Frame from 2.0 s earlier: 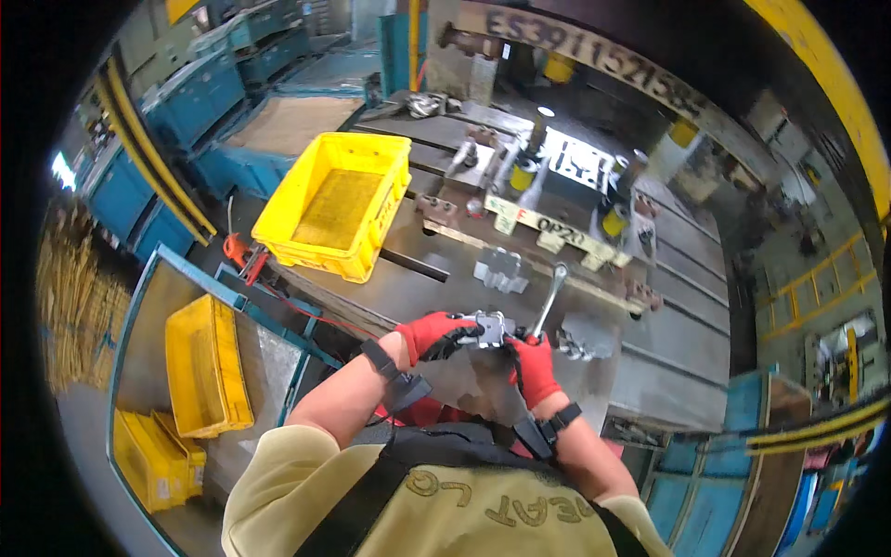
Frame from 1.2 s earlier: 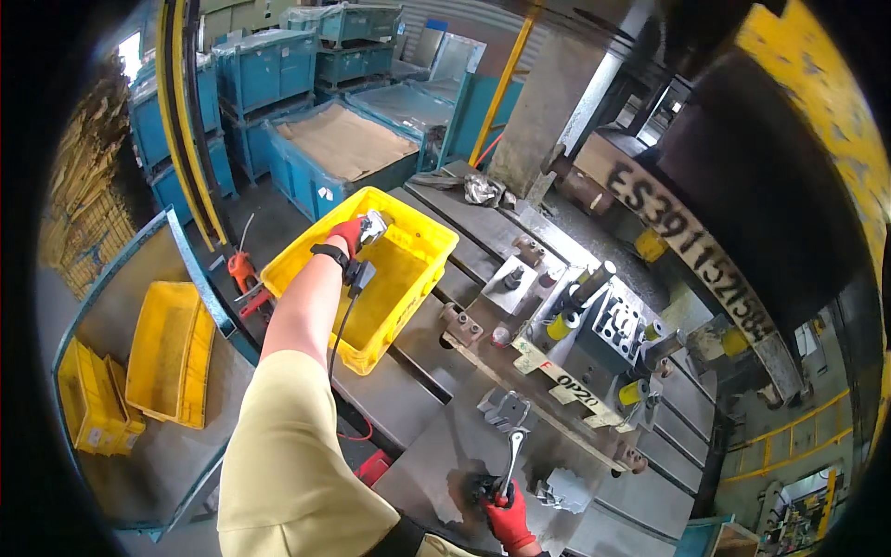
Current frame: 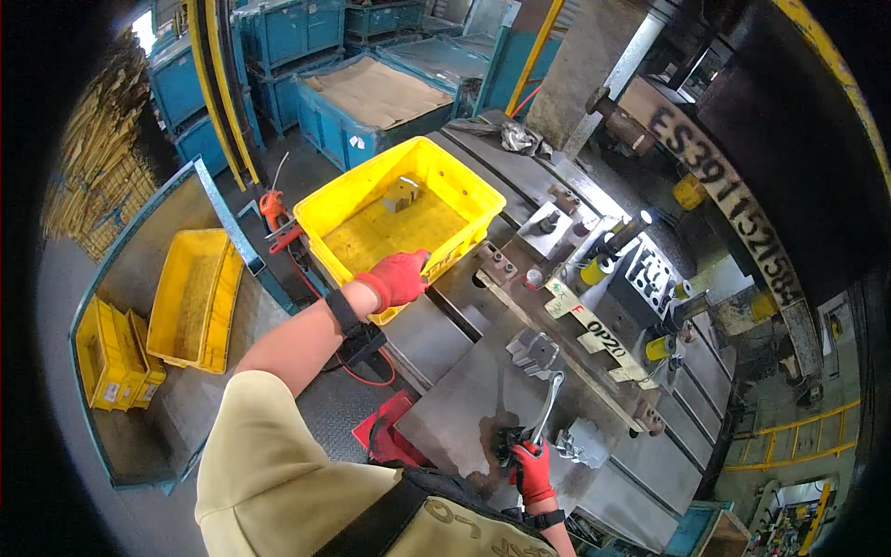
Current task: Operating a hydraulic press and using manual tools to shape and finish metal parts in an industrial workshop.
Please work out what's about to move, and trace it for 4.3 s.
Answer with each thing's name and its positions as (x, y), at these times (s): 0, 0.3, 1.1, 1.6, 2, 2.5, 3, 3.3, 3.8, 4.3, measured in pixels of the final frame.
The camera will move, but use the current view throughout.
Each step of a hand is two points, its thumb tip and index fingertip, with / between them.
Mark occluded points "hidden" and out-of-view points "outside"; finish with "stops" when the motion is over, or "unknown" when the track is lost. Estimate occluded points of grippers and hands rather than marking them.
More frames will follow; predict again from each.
long metal pickup tongs: (546, 411) (544, 411) (540, 426) (571, 348) (568, 363) (582, 335) (547, 367) (543, 383) (544, 397) (549, 409)
small stack of bent metal brackets: (402, 194) (402, 194) (412, 185) (436, 172) stops
thick stack of bent metal brackets: (533, 352) (533, 352) (533, 352) (524, 336) (536, 349) (472, 196) (404, 154) (410, 170) (402, 174) (415, 171)
left hand: (437, 286)/(433, 266) (449, 244)/(435, 245) (410, 193)/(402, 189) (522, 327)/(512, 318) (544, 340)/(541, 339) (448, 178)/(467, 184) (394, 151)/(408, 157) (411, 163)/(406, 168) (404, 176)/(398, 171) (413, 169)/(410, 178)
right hand: (523, 448)/(533, 440) (520, 446)/(533, 444) (513, 460)/(525, 452) (539, 370)/(545, 375) (535, 376)/(541, 381) (537, 362)/(552, 352) (511, 398)/(525, 389) (512, 412)/(521, 401) (512, 424)/(519, 414) (519, 432)/(528, 427)

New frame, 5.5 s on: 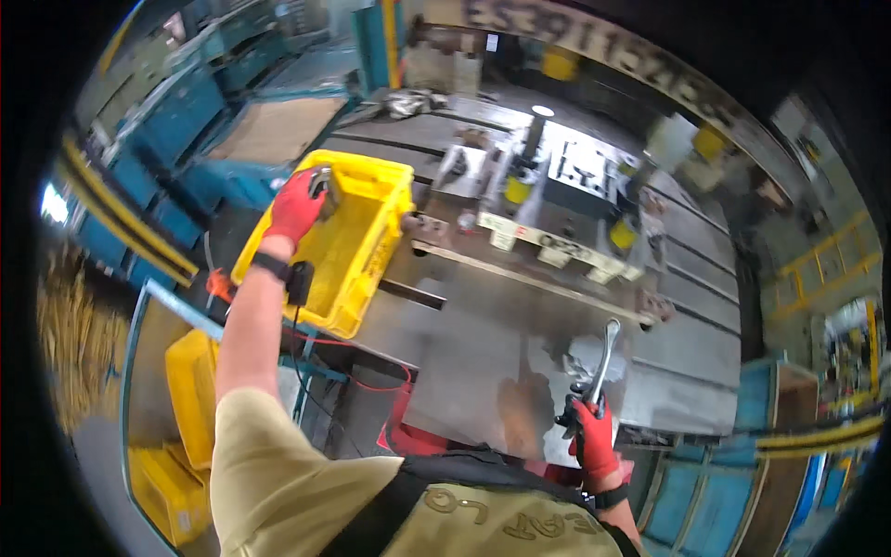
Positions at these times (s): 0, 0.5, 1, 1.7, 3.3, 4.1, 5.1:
long metal pickup tongs: (600, 372) (609, 367) (617, 380) (603, 364) (599, 192) (632, 475) hidden
thick stack of bent metal brackets: (323, 189) (317, 175) (315, 173) (311, 197) stops
notched sheet metal piece: hidden hidden (579, 330) (578, 308) (566, 158) (560, 152) (560, 152)
left hand: (337, 195)/(331, 169) (353, 216)/(342, 185) (342, 198)/(337, 176) (349, 327)/(355, 331) (388, 387)/(377, 384) (397, 398)/(409, 405) (411, 373)/(418, 370)
right hand: (585, 405)/(591, 390) (597, 408)/(603, 387) (613, 412)/(609, 405) (601, 403)/(596, 403) (607, 200)/(604, 219) (620, 478)/(619, 479) (587, 456)/(586, 460)

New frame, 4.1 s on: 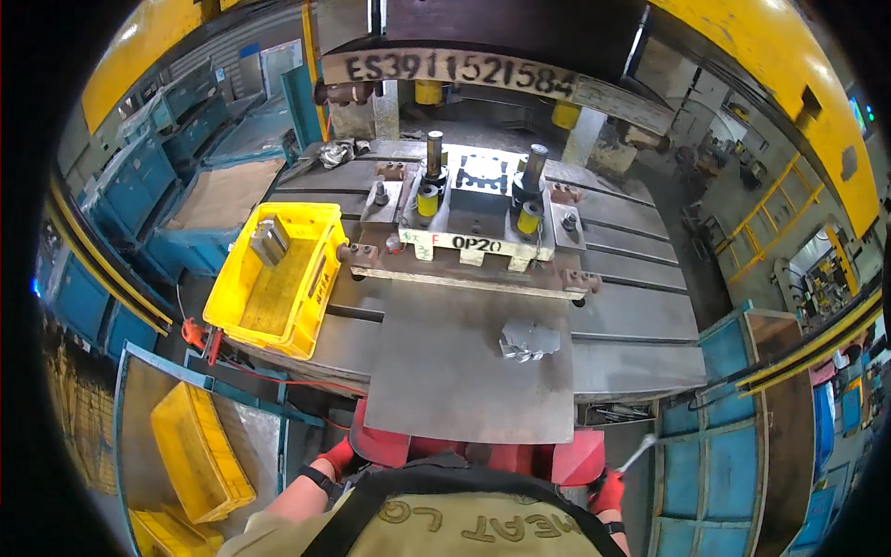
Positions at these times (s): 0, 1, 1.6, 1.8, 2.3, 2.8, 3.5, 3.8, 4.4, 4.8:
long metal pickup tongs: (632, 460) hidden (656, 425) (630, 378) (577, 386) (558, 383) (568, 293) (551, 194) stops
notched sheet metal piece: (482, 170) (482, 170) (482, 170) (482, 170) (483, 176) (457, 310) (446, 367) stops
notched sheet metal piece: hidden hidden hidden hidden (530, 350) (530, 350) (522, 247) (506, 177) (502, 179) (499, 177)
left hand: (381, 431)/(395, 437) (390, 404)/(397, 402) (344, 335)/(346, 339) (424, 219)/(424, 218) (482, 161)/(473, 161) (439, 310)/(442, 306) (389, 362)/(379, 346) (349, 421)/(346, 419) (373, 433)/(370, 433) (375, 436)/(371, 435)
right hand: (621, 465)/(621, 467) (583, 453)/(584, 458) (644, 433)/(645, 438) (623, 402)/(620, 400) (568, 424)/(572, 410) (559, 423)/(560, 430) (588, 332)/(580, 341) (567, 207)/(564, 221) stops

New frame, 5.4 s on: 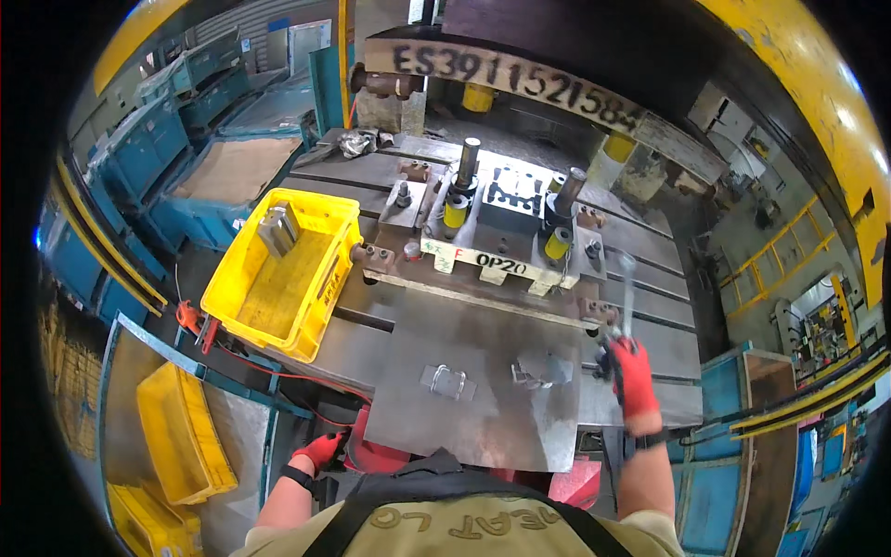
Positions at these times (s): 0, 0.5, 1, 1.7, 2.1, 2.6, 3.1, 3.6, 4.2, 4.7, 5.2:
long metal pickup tongs: (626, 305) hidden hidden (623, 471) (578, 396) (571, 412) (567, 408) (558, 383) (559, 208) (566, 210) (667, 390)
notched sheet metal piece: (515, 187) (515, 187) (515, 187) (515, 187) (515, 187) (518, 187) (488, 248) (453, 381) stops
notched sheet metal piece: hidden hidden hidden hidden (542, 356) (545, 357) (540, 369) (527, 325) (521, 197) (519, 191) (516, 184)
left hand: (358, 437)/(360, 443) (374, 434)/(379, 424) (383, 428)/(386, 415) (357, 419)/(351, 415) (471, 218)/(468, 212) (513, 182)/(502, 176) (474, 241)/(473, 240) (448, 384)/(446, 356) (374, 381)/(374, 376) (349, 424)/(347, 431) (374, 447)/(380, 443)
right hand: (623, 341)/(623, 339) (583, 495)/(576, 500) (581, 477)/(573, 482) (611, 476)/(606, 481) (582, 427)/(574, 429) (568, 450)/(564, 448) (574, 450)/(557, 447) (573, 415)/(552, 416) (578, 228)/(570, 235) (586, 220)/(579, 228) (646, 418)/(650, 411)

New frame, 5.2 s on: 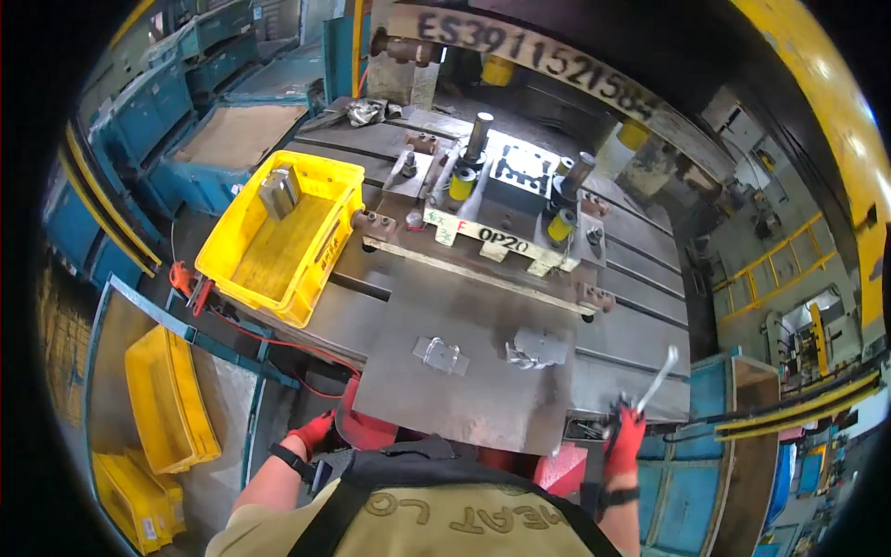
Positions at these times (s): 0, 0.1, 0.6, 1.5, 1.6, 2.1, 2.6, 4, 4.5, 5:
long metal pickup tongs: (656, 383) (644, 448) (633, 449) (613, 450) (631, 429) (550, 386) (559, 392) (559, 195) (657, 367) hidden
notched sheet metal piece: (525, 166) (525, 166) (525, 166) (525, 166) (525, 166) (525, 166) (514, 164) (439, 362) stops
notched sheet metal piece: hidden hidden hidden hidden hidden (526, 343) (543, 335) (527, 171) (518, 163) (518, 163)
right hand: (633, 410)/(638, 403) (619, 455)/(620, 455) (559, 471)/(556, 473) (607, 456)/(603, 454) (614, 442)/(609, 440) (552, 416)/(552, 423) (560, 431)/(555, 437) (573, 212)/(567, 225) (633, 391)/(635, 384) (566, 481)/(560, 481)

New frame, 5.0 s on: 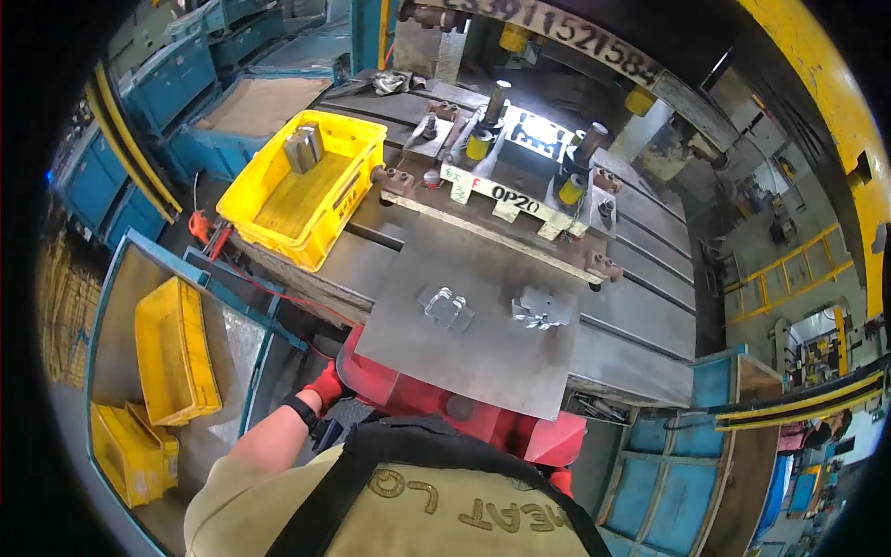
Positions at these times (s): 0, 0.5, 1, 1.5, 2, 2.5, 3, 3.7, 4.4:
long metal pickup tongs: hidden hidden hidden (612, 366) (579, 374) (554, 365) (579, 345) (577, 218) (574, 167)
notched sheet metal piece: (537, 134) (537, 134) (537, 134) (537, 134) (544, 143) (475, 237) (447, 307) (461, 319) (454, 324)
notched sheet metal piece: hidden hidden hidden hidden (541, 320) (541, 320) (559, 300) (542, 177) (545, 149)
left hand: (378, 370)/(380, 361) (381, 365)/(384, 356) (377, 366)/(380, 359) (478, 190)/(473, 182) (544, 129)/(537, 126) (470, 217)/(474, 216) (438, 312)/(436, 276) (463, 337)/(481, 302) (330, 337)/(332, 338)
right hand: (565, 464)/(559, 463) (568, 448)/(565, 449) (575, 446)/(574, 448) (597, 390)/(602, 384) (560, 403)/(565, 393) (552, 396)/(548, 395) (572, 377)/(568, 378) (588, 252)/(579, 256) (583, 179)/(575, 199)

